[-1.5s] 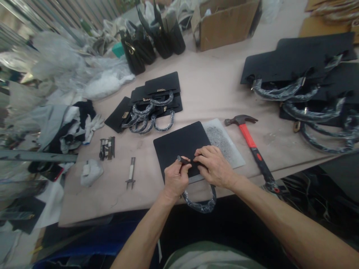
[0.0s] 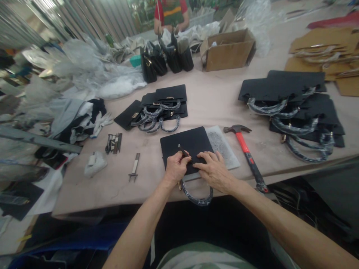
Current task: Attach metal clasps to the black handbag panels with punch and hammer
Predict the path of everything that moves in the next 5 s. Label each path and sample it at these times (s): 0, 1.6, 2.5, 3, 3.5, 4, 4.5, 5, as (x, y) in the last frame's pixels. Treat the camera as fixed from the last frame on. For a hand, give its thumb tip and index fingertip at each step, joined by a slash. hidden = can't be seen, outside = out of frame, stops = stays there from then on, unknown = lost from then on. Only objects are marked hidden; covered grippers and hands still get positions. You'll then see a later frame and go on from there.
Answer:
red and black claw hammer: (246, 152) (254, 124) (224, 163) (235, 154) (247, 144) stops
black handbag panel with wrapped handle: (187, 149) (188, 149) (187, 150) (186, 141) (188, 150) stops
flat dark metal punch: (183, 151) (192, 155) (192, 157) (172, 148) (153, 140) (141, 154) stops
left hand: (188, 157)/(190, 156) (192, 161)/(194, 160) (193, 162)/(194, 162) unknown
right hand: (202, 169)/(193, 166) (243, 142)/(245, 153) (232, 165)/(244, 175) unknown

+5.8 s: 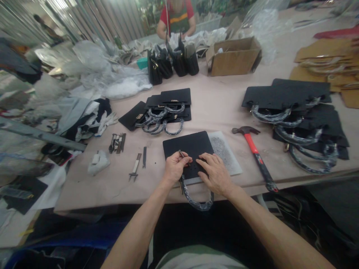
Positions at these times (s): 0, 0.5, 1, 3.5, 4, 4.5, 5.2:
red and black claw hammer: (255, 152) (255, 152) (258, 154) (242, 149) stops
black handbag panel with wrapped handle: (189, 152) (189, 151) (190, 155) (311, 80) (273, 88) stops
black handbag panel with wrapped handle: (176, 97) (176, 97) (176, 97) (176, 97) (176, 97) (178, 102) (195, 152)
thin round metal punch: (181, 155) (187, 157) (192, 163) (155, 163) (154, 159) (154, 159) (152, 162)
left hand: (190, 157)/(188, 157) (192, 161)/(192, 162) (193, 165)/(196, 166) (160, 160)/(164, 165) (159, 160)/(163, 160) (159, 160)/(161, 160) (159, 160)/(160, 161)
right hand: (200, 172)/(196, 161) (200, 172)/(196, 161) (258, 160)/(259, 161) (296, 93)/(303, 104) (178, 112)/(174, 107) (182, 104)/(187, 108) (208, 194)/(201, 187)

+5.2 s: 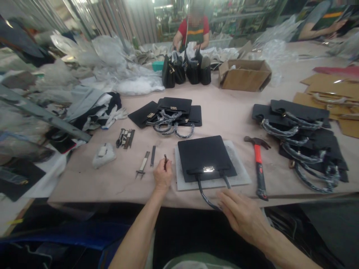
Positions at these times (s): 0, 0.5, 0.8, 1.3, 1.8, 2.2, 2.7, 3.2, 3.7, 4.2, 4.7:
thin round metal punch: (165, 161) (166, 159) (174, 158) stops
two-pronged silver metal punch: (143, 164) (143, 164) (143, 164) (146, 159) (147, 158) (176, 158) (178, 158) (183, 160) (177, 159) (177, 159) (180, 163)
left hand: (169, 161)/(169, 161) (169, 159)/(169, 160) (161, 158)/(159, 157) (147, 165)/(141, 165) (153, 160)/(148, 165) (184, 162)/(182, 161) (185, 163)/(184, 161) (188, 165)/(188, 165) (185, 164)/(183, 163) (185, 164)/(184, 163) (187, 167)/(187, 167)
right hand: (223, 199)/(215, 192) (202, 173)/(197, 165) (202, 172)/(197, 163) (202, 171)/(197, 163) (203, 173)/(197, 164) (203, 173)/(196, 164) (203, 173)/(196, 164) (202, 174)/(197, 165) (205, 178)/(196, 176) (203, 182)/(190, 176) (203, 184)/(190, 177)

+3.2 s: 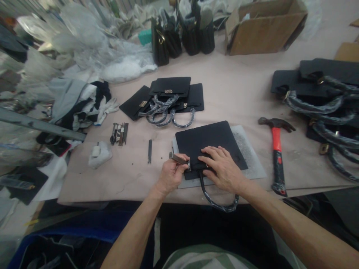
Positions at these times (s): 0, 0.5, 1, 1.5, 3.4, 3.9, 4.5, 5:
red and black claw hammer: (277, 151) (277, 151) (277, 151) (277, 151) (303, 147) hidden (283, 151) (285, 158)
two-pronged silver metal punch: (179, 159) (174, 157) (173, 157) (177, 163) (189, 161) (190, 159) (190, 162) (180, 156)
left hand: (186, 163)/(187, 162) (184, 161)/(182, 160) (184, 161)/(182, 159) (186, 166)/(186, 165) (192, 167)/(195, 165) (192, 168)/(195, 167) (192, 168)/(195, 166) (189, 160)/(189, 159)
right hand: (206, 170)/(198, 160) (209, 176)/(198, 173) (206, 180)/(191, 173) (206, 181)/(192, 174) (298, 130)/(295, 146) unknown

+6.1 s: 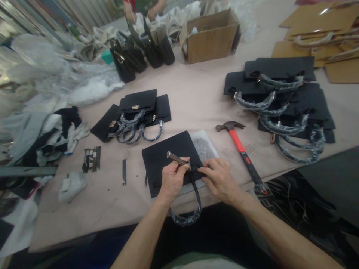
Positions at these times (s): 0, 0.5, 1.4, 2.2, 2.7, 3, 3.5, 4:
red and black claw hammer: (242, 152) (242, 152) (242, 152) (265, 143) (261, 150) (259, 153) (253, 149) (253, 149)
two-pronged silver metal punch: (178, 159) (178, 159) (187, 165) (192, 164) (194, 163) (192, 163) (176, 157) (113, 182)
left hand: (187, 164)/(189, 161) (188, 164)/(190, 161) (193, 169)/(194, 165) (194, 170)/(198, 167) (194, 169)/(196, 169) (194, 169)/(196, 168) (181, 160)/(185, 159) (114, 187)/(116, 192)
right hand: (204, 177)/(198, 171) (209, 177)/(198, 176) (224, 173)/(217, 168) (255, 156)/(259, 167) unknown

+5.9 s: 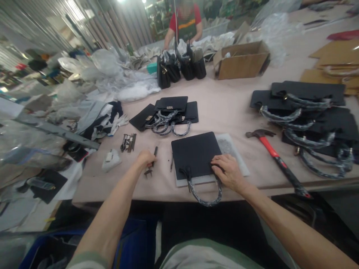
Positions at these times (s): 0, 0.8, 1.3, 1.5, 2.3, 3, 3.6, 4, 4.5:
flat dark metal punch: (155, 155) (183, 156) (189, 160) (191, 161) (189, 161) (192, 162) (187, 158) (181, 156) (181, 156)
left hand: (159, 157)/(154, 156) (192, 162)/(188, 158) (193, 165)/(194, 163) (194, 165)/(195, 164) (193, 165)/(194, 163) (195, 165)/(196, 164) (192, 162)/(190, 161) (188, 158)/(184, 158) (189, 159)/(187, 159)
right hand: (213, 166)/(211, 165) (213, 166)/(211, 165) (213, 166)/(212, 164) (213, 166)/(212, 164) (213, 167)/(211, 164) (213, 167)/(212, 165) (213, 169)/(209, 163) (205, 166)/(198, 168) (203, 167)/(196, 167)

